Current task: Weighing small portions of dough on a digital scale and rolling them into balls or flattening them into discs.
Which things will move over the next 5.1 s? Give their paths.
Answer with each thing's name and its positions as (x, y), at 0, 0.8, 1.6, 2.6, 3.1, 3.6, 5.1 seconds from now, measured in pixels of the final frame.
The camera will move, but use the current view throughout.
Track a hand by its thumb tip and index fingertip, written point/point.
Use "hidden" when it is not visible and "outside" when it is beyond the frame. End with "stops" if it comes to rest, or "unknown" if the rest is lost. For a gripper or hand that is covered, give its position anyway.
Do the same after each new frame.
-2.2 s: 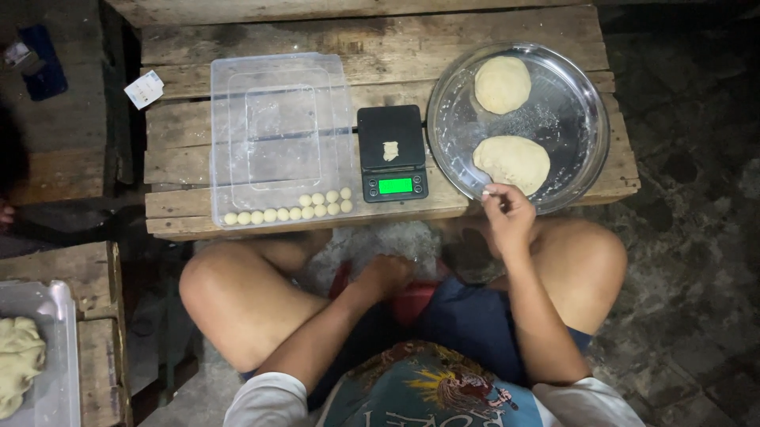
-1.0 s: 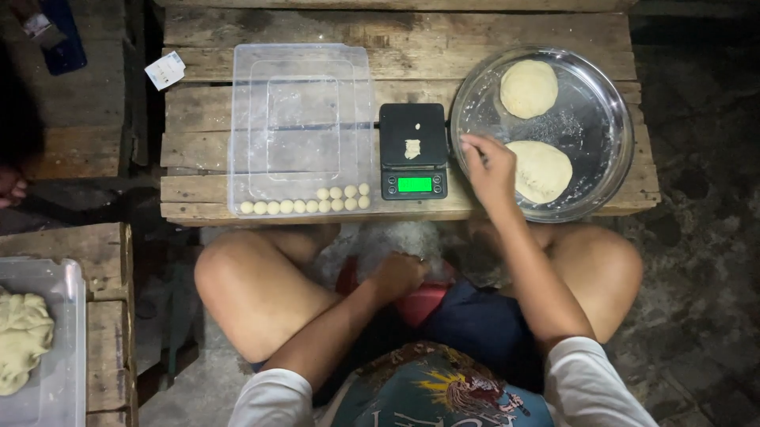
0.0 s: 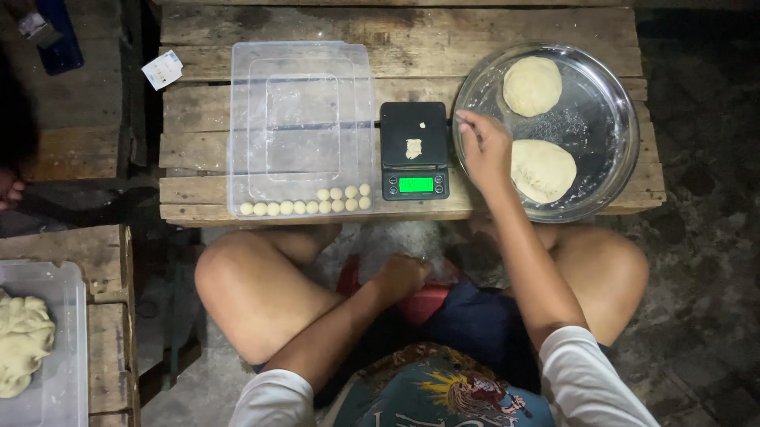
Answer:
left hand: (420, 285)/(420, 274) (421, 282)/(419, 274) (425, 242)/(435, 245) (432, 302)/(456, 256) (444, 304)/(466, 243) (432, 301)/(455, 262) (440, 283)/(453, 237)
right hand: (464, 124)/(457, 113) (407, 153)/(405, 141) (440, 282)/(440, 256) (466, 322)/(486, 273) (453, 360)/(462, 315) (449, 313)/(479, 262) (439, 374)/(452, 324)

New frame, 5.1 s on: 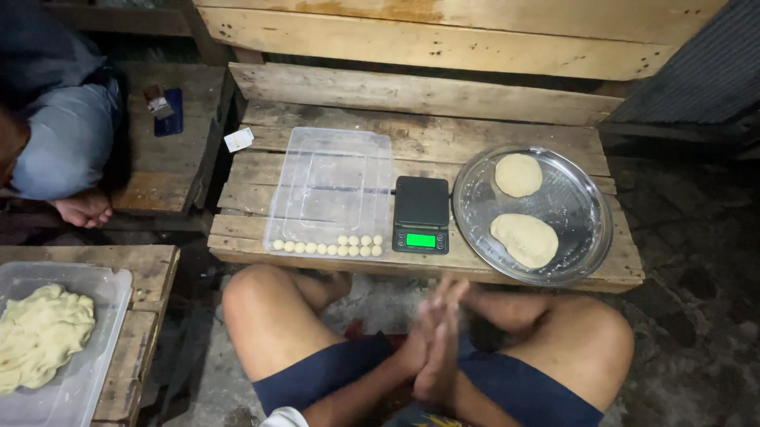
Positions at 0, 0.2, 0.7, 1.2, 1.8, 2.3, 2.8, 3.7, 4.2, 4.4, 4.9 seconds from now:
small dough portion (ball): hidden (426, 344) (427, 345) (428, 347) (445, 346) hidden hidden (332, 262) (321, 235) (324, 236) hidden
left hand: (432, 309)/(447, 277) (419, 295)/(431, 270) (446, 318)/(454, 294) (413, 312)/(439, 282) (433, 327)/(450, 302) (435, 329)/(434, 291) (436, 330)/(438, 304) (341, 266)/(340, 254) (330, 235)/(320, 237) (332, 235)/(325, 241) (342, 241)/(331, 224)
right hand: (425, 384)/(438, 334) (419, 383)/(433, 328) (423, 393)/(436, 325) (444, 334)/(484, 293) (447, 347)/(462, 305) (441, 348)/(464, 297) (436, 335)/(453, 302) (561, 309)/(596, 272) (591, 303)/(613, 279) (588, 299)/(606, 277) (584, 295)/(600, 276)

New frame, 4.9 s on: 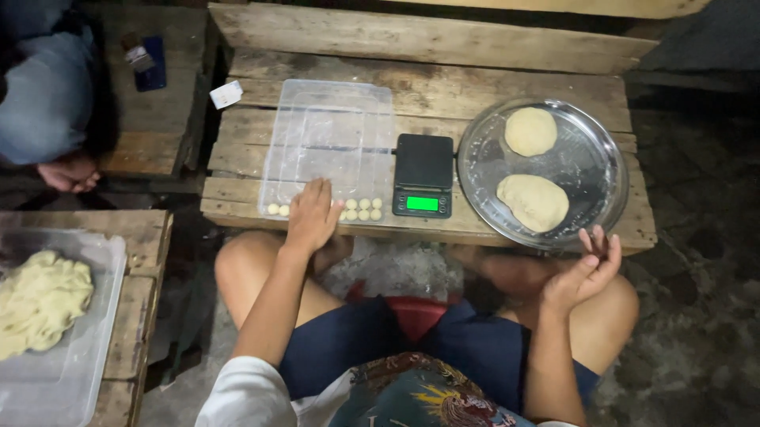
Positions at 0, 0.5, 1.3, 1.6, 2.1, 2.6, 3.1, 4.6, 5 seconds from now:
small oblong dough piece: hidden hidden hidden hidden (548, 233) (568, 224) (512, 226) (428, 168) (428, 168)
left hand: (341, 202)/(329, 183) (374, 217)/(357, 184) (536, 229)/(569, 194) (539, 230)/(566, 191) (535, 232)/(563, 190) (550, 229)/(564, 196) (506, 227)/(504, 220) (423, 178)/(420, 166) (416, 289)/(410, 290)
right hand: (596, 259)/(615, 239) (572, 229)/(597, 211) (542, 224)/(550, 216) (547, 226)/(557, 216) (546, 233)/(548, 228) (572, 224)/(579, 218) (514, 226)/(520, 214) (522, 220)/(519, 222) (526, 218)/(506, 236)

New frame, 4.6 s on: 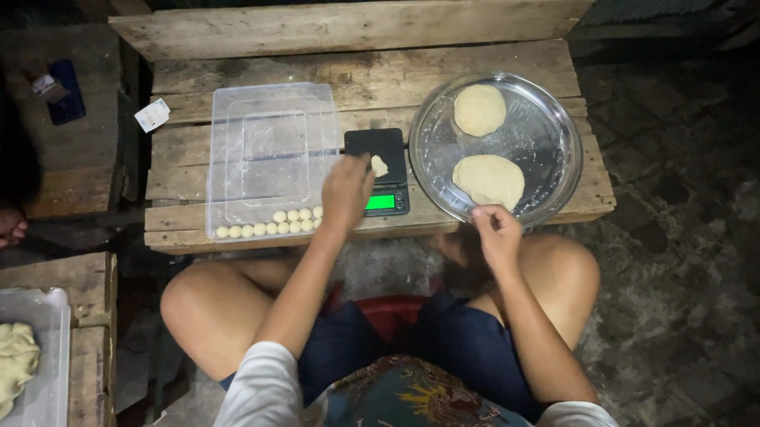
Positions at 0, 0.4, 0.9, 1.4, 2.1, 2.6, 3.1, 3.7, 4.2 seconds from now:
tiny dough bit: hidden hidden hidden hidden hidden hidden (491, 191) (425, 165) (380, 163)
left hand: (373, 179)/(368, 167) (384, 293)/(379, 295) (392, 297)/(391, 293) (394, 295)/(391, 296) (388, 294)/(390, 294) (375, 300)/(389, 289) (390, 285)/(390, 286) (389, 288)/(392, 286) (385, 282)/(384, 285)
right hand: (478, 209)/(475, 211) (480, 207)/(463, 228) (523, 196)/(523, 189) (501, 201)/(501, 194) (484, 203)/(489, 195) (476, 197)/(481, 189) (490, 194)/(492, 193) (431, 163)/(426, 165) (378, 167)/(377, 168)

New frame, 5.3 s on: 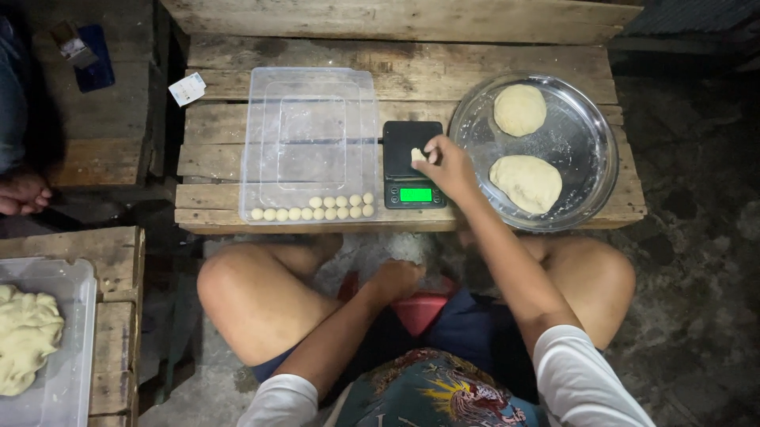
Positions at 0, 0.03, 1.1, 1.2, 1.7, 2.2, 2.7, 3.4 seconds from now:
tiny dough bit: hidden hidden hidden hidden hidden (541, 205) (537, 206) (441, 159)
right hand: (418, 166)/(429, 153) (421, 162)/(431, 151) (532, 210)/(546, 207) (534, 206)/(546, 206) (537, 205)/(542, 203) (544, 202)/(547, 201) (544, 202)/(545, 202) (448, 157)/(443, 163)

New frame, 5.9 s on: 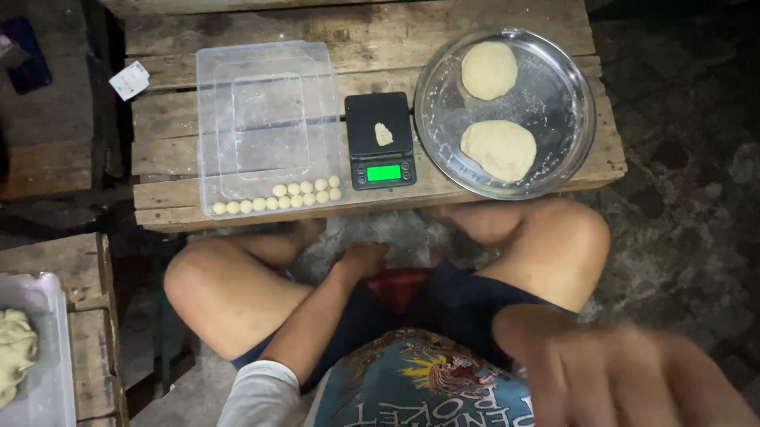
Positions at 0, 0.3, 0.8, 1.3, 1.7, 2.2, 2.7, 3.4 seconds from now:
tiny dough bit: hidden hidden hidden hidden hidden (486, 115) (389, 126) hidden
left hand: (386, 260)/(385, 250) (385, 261)/(386, 250) (386, 261)/(381, 254) (384, 262)/(383, 248) (384, 258)/(383, 248) (386, 262)/(384, 250) (396, 262)/(388, 253) (402, 262)/(387, 255)

